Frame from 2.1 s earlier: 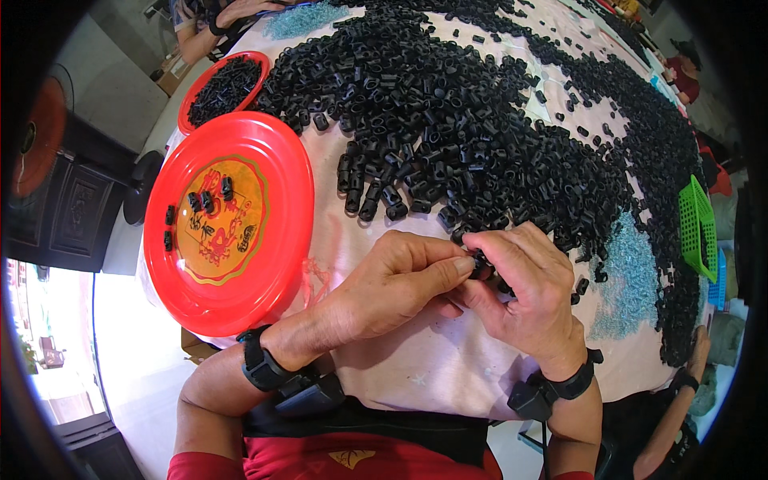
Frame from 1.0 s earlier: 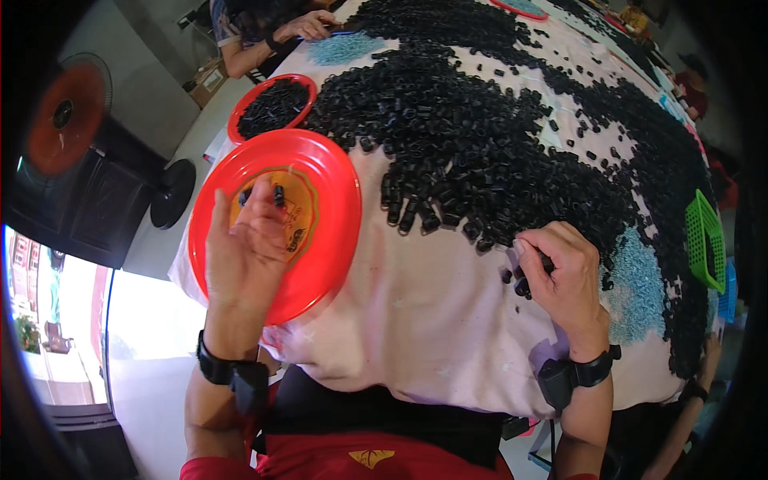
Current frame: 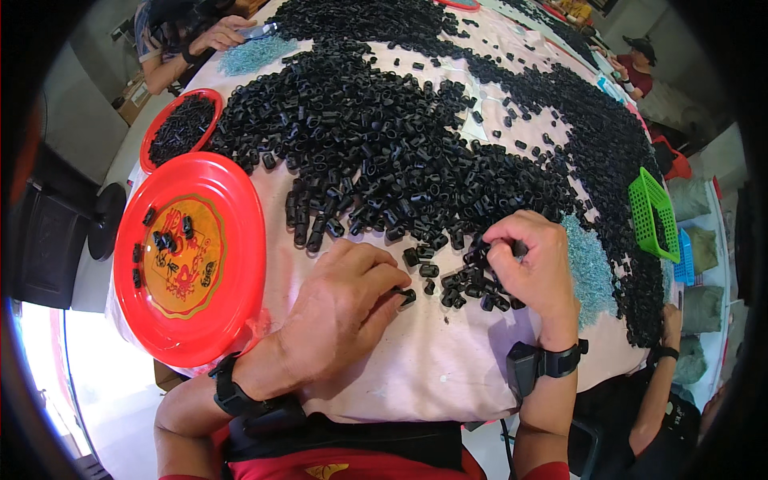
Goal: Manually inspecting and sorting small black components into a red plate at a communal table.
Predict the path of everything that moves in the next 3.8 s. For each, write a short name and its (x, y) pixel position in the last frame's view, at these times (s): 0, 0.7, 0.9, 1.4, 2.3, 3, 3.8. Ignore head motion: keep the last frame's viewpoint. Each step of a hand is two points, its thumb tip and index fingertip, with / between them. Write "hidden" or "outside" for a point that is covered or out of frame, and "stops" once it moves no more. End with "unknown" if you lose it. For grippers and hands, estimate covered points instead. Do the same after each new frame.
small black plastic component: hidden (391, 283) (392, 285) (394, 291) (408, 276) (406, 272) (379, 248)
left hand: (395, 304)/(405, 276) (392, 308)/(398, 274) (400, 314)/(408, 287) (392, 304)/(395, 280) (404, 286)/(407, 259) (402, 286)/(408, 264) (380, 258)/(380, 240)
right hand: (495, 246)/(491, 242) (504, 267)/(505, 261) (498, 277)/(499, 266) (498, 273)/(494, 261) (443, 277)/(435, 259) (444, 277)/(433, 262) (445, 292)/(452, 274)

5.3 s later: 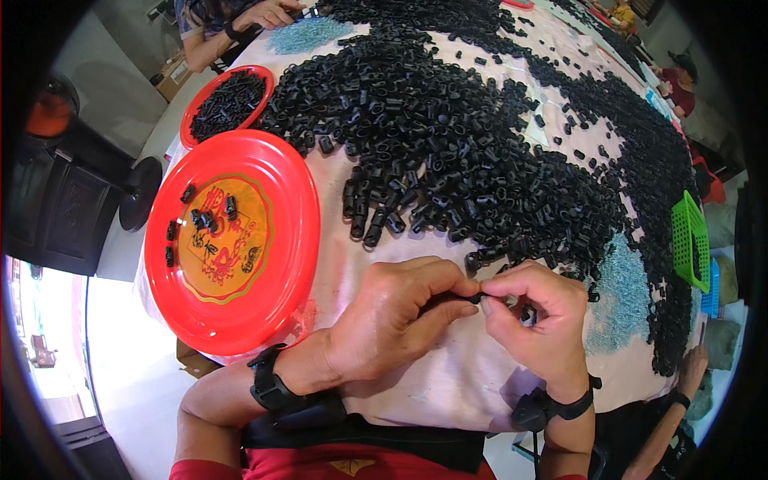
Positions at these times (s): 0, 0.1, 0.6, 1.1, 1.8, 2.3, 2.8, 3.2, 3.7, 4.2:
small black plastic component: (472, 298) (478, 292) (480, 287) (481, 275) (482, 282) (480, 292) (476, 297) hidden hidden hidden
left hand: (468, 310)/(470, 288) (469, 309)/(470, 287) (474, 303)/(472, 285) (481, 286)/(479, 282) (476, 279)/(489, 300) (470, 281)/(484, 306) (466, 298)/(481, 310) (204, 216)/(254, 211) (423, 287)/(435, 269) (461, 311)/(479, 276)
right hand: (489, 302)/(487, 287) (489, 299)/(490, 284) (487, 299)/(489, 284) (475, 307)/(483, 268) (470, 300)/(478, 255) (469, 300)/(475, 265) (456, 312)/(464, 271) (495, 267)/(496, 243) (513, 261)/(502, 244) (527, 258)/(521, 248)

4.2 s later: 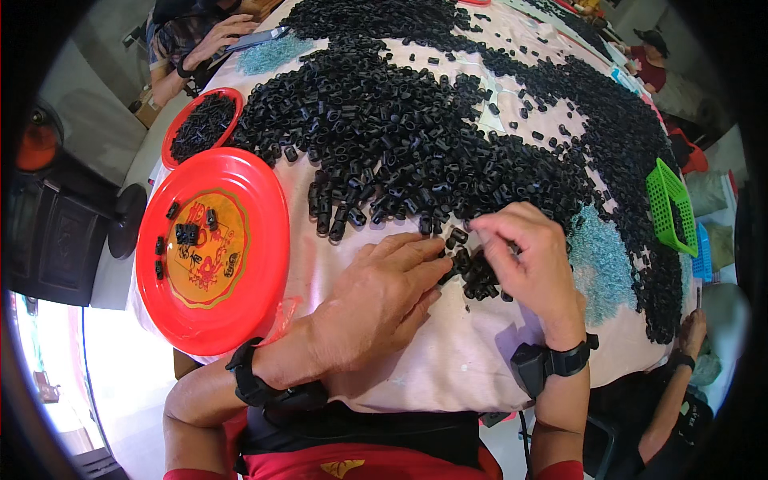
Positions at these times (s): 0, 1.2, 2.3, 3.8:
left hand: (429, 293)/(444, 258) (403, 278)/(410, 247) (412, 267)/(420, 242) (407, 270)/(417, 245)
right hand: (490, 236)/(483, 228) (523, 248)/(523, 232) (481, 230)/(481, 221) (491, 251)/(489, 243)

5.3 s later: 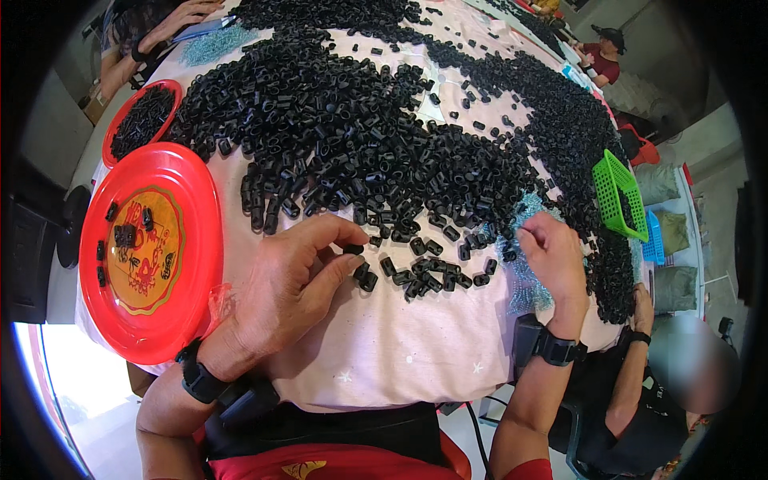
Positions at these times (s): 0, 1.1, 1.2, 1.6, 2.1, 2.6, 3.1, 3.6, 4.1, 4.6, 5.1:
small black plastic component: (353, 250) (370, 248) (368, 247) (354, 232) (364, 235) (367, 238) (341, 215) (351, 226) (362, 235) (362, 241) (366, 249)
left hand: (347, 263)/(350, 242) (357, 261)/(369, 243) (358, 259)/(370, 240) (347, 230)/(361, 219) (347, 231)/(363, 221) (349, 237)/(367, 231) (331, 219)/(343, 213) (340, 227)/(353, 220) (352, 238)/(363, 229) (359, 241)/(367, 233) (367, 255)/(368, 244)
right hand: (522, 230)/(525, 226) (396, 240)/(392, 230) (394, 240)/(389, 230) (396, 236)/(385, 219) (386, 239)/(377, 223) (387, 243)/(380, 226) (389, 236)/(380, 218) (389, 233)/(385, 219) (389, 234)/(378, 216) (387, 242)/(378, 223) (383, 248)/(378, 235)

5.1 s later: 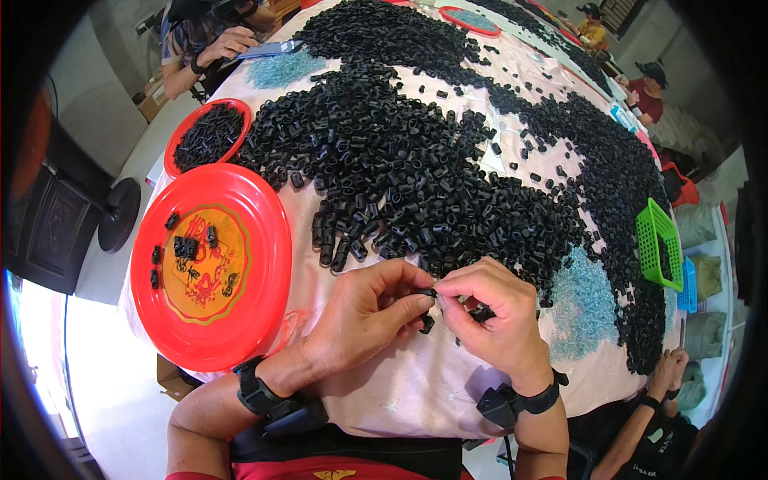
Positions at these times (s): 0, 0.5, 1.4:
right hand: (445, 295)/(443, 285) (442, 305)/(442, 295) (429, 311)/(430, 272)

